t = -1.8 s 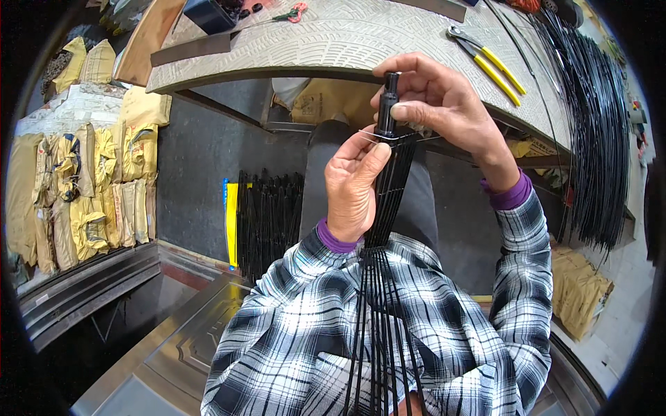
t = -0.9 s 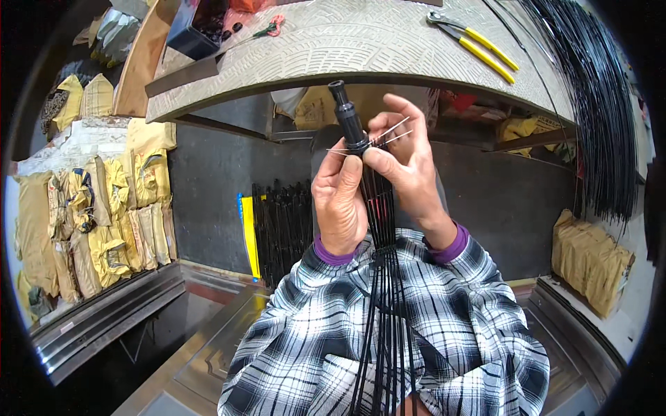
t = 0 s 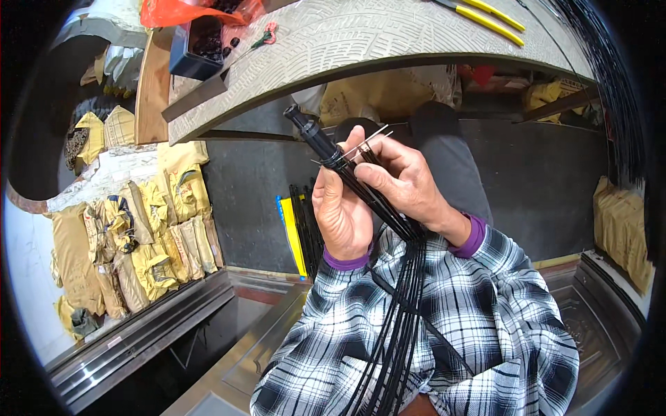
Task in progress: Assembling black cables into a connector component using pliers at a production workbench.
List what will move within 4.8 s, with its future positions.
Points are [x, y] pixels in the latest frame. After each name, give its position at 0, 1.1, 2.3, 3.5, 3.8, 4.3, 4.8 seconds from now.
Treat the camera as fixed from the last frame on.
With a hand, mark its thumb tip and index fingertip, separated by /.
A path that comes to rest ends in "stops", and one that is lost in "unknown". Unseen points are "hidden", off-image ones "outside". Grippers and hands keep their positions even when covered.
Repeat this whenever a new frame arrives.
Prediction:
bundle of thin black ribs: [414, 250] [418, 241] [337, 201] [345, 194] [340, 196] stops
black tubular connector: [314, 135] [321, 137] [281, 156] [283, 157] [278, 163] [281, 166] [288, 173]
left hand: [326, 172]/[340, 143] [335, 175]/[346, 139] [308, 177]/[293, 157] [306, 174]/[295, 155] [300, 182]/[296, 161] [304, 183]/[302, 163] [305, 192]/[309, 167]
right hand: [358, 170]/[353, 163] [360, 171]/[356, 170] [331, 182]/[332, 166] [323, 172]/[324, 159] [328, 184]/[330, 173] [330, 181]/[331, 169] [334, 192]/[337, 180]

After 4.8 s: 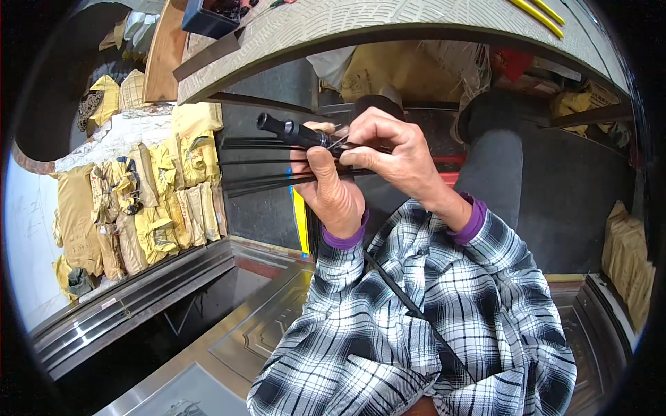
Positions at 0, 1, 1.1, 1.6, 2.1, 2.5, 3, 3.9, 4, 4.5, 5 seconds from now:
bundle of thin black ribs: [352, 168] [308, 198] [308, 197] [336, 189] [350, 151] [376, 166] [393, 187] [398, 229] [401, 238] [391, 235] [395, 226]
black tubular connector: [292, 132] [294, 165] [300, 168] [327, 160] [363, 129] [393, 161] [405, 168] [433, 218] [435, 231] [419, 228] [416, 211]
yellow-handled pliers: [534, 12] [534, 12] [534, 12] [534, 12] outside outside [472, 125] [504, 221] [496, 240] [482, 229] [483, 197]
left hand: [309, 154]/[317, 129] [310, 191]/[333, 153] [316, 193]/[338, 156] [381, 162]/[357, 142] [392, 131]/[377, 123] [412, 157]/[397, 151] [419, 174]/[392, 125] [437, 245]/[446, 172] [440, 267]/[458, 201] [439, 259]/[455, 203] [444, 247]/[451, 183]
right hand: [343, 161]/[348, 147] [342, 175]/[351, 146] [344, 176]/[350, 141] [366, 163]/[360, 131] outside [517, 18]/[520, 19] [494, 86]/[465, 80] [533, 245]/[511, 217] [525, 286]/[493, 222] [517, 256]/[499, 197] [512, 225]/[498, 182]

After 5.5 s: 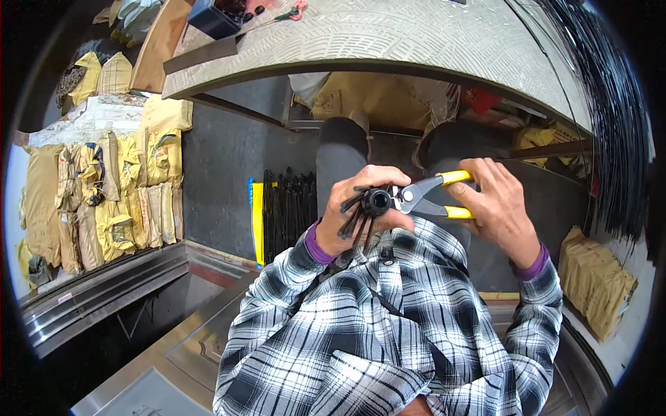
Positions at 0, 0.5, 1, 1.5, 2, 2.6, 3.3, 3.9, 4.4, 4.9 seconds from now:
bundle of thin black ribs: [359, 216] [308, 204] [311, 194] [313, 193] [305, 210] [307, 199] [313, 158] [280, 157] [285, 172] [305, 131]
black tubular connector: [377, 202] [329, 197] [310, 180] [313, 173] [335, 198] [335, 185] [355, 140] [300, 127] [296, 139] [308, 123]
yellow-handled pliers: [435, 196] [424, 142] [420, 144] [415, 169] [420, 198] [418, 180] [423, 186] [373, 173] [376, 160] outside
left hand: [414, 236]/[405, 175] [379, 196]/[350, 130] [360, 185]/[329, 112] [366, 181]/[327, 110] [378, 237]/[381, 170] [381, 220]/[377, 163] [314, 154]/[386, 143] [277, 148]/[350, 136] [279, 170]/[337, 147] [290, 136]/[339, 113]
right hand: [455, 210]/[456, 185] [387, 219]/[381, 160] [424, 145]/[403, 120] [424, 176]/[411, 159] [437, 242]/[429, 183] [453, 193]/[435, 166] [462, 225]/[454, 230] [397, 199]/[398, 190] [419, 183]/[405, 154] [427, 47]/[433, 43]

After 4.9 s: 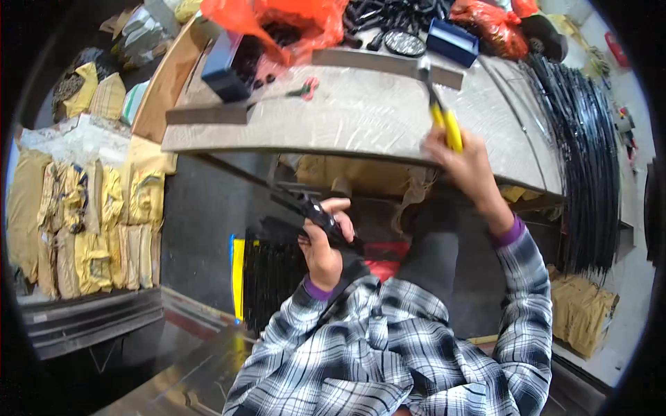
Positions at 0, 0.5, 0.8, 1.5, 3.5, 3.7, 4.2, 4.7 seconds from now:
bundle of thin black ribs: [317, 224] [331, 230] [318, 233] [334, 270] [342, 298] [319, 289] [315, 281] [317, 280]
black tubular connector: [321, 216] [350, 220] [331, 215] [373, 249] [370, 286] [346, 269] [341, 261] [339, 258]
yellow-handled pliers: [439, 107] [396, 23] [398, 14] [433, 220] [450, 267] [421, 244] [405, 260] [407, 254]
left hand: [308, 232]/[346, 205] [335, 229]/[366, 211] [321, 227]/[356, 209] [343, 272]/[380, 246] [360, 311]/[384, 269] [343, 294]/[372, 259] [330, 284]/[365, 247] [330, 286]/[364, 246]
right hand: [427, 142]/[433, 137] [405, 41]/[411, 37] [411, 33]/[411, 25] [381, 269]/[386, 253] [383, 288]/[387, 278] [372, 275]/[373, 265] [436, 254]/[431, 246] [452, 249]/[440, 232]

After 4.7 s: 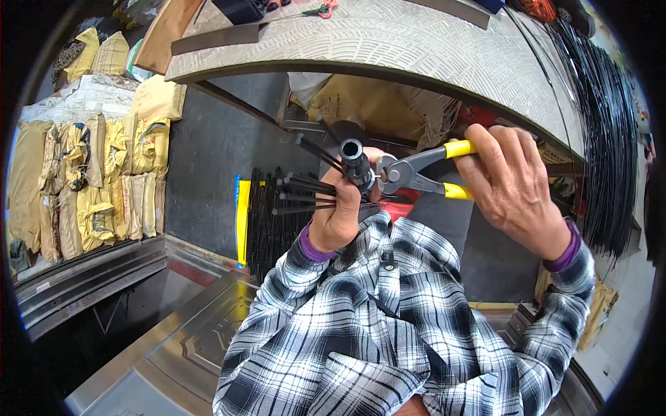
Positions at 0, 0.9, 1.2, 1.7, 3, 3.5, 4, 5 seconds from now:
bundle of thin black ribs: [328, 189] [329, 193] [325, 173] [349, 144] [479, 201] [484, 184] [469, 182] [419, 182]
black tubular connector: [356, 164] [363, 176] [355, 142] [238, 113] hidden hidden hidden hidden
yellow-handled pliers: [432, 172] [446, 193] [429, 164] [474, 52] stops
left hand: [345, 190]/[383, 159] [342, 195]/[392, 178] [343, 167]/[379, 137] [233, 125]/[281, 90] [462, 219]/[469, 194] [446, 185]/[454, 162] [435, 173]/[449, 150] [421, 183]/[421, 152]
right hand: [480, 174]/[468, 150] [489, 222]/[465, 202] [469, 179]/[454, 161] [402, 216]/[394, 197] [517, 213]/[467, 173] [458, 182]/[471, 153] [452, 180]/[459, 153] [418, 197]/[438, 182]

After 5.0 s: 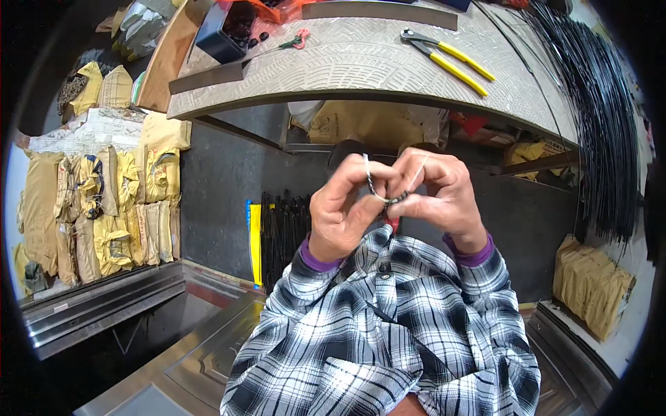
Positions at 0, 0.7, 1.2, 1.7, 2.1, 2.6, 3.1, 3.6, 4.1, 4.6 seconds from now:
bundle of thin black ribs: [387, 198] [326, 191] [369, 143] [465, 144] [453, 135] [446, 136] [419, 173] [381, 209] [355, 224] [385, 204]
small black ring cap: hidden hidden [363, 107] [474, 120] [463, 119] [458, 127] [423, 148] [377, 192] [353, 215] [362, 189]
left hand: [387, 198]/[386, 169] [338, 201]/[341, 179] [385, 155]/[373, 124] [476, 159]/[470, 136] [465, 146]/[457, 125] [457, 153]/[446, 113] [423, 169]/[419, 134] [370, 215]/[382, 184] [347, 233]/[358, 202] [351, 200]/[349, 169]
right hand: [388, 212]/[407, 195] [270, 36]/[263, 31] [376, 111]/[375, 91] [478, 121]/[486, 119] [460, 153]/[474, 111] [461, 142]/[465, 123] [436, 171]/[432, 152] [373, 230]/[392, 199] [370, 242]/[378, 202] [365, 202]/[373, 182]

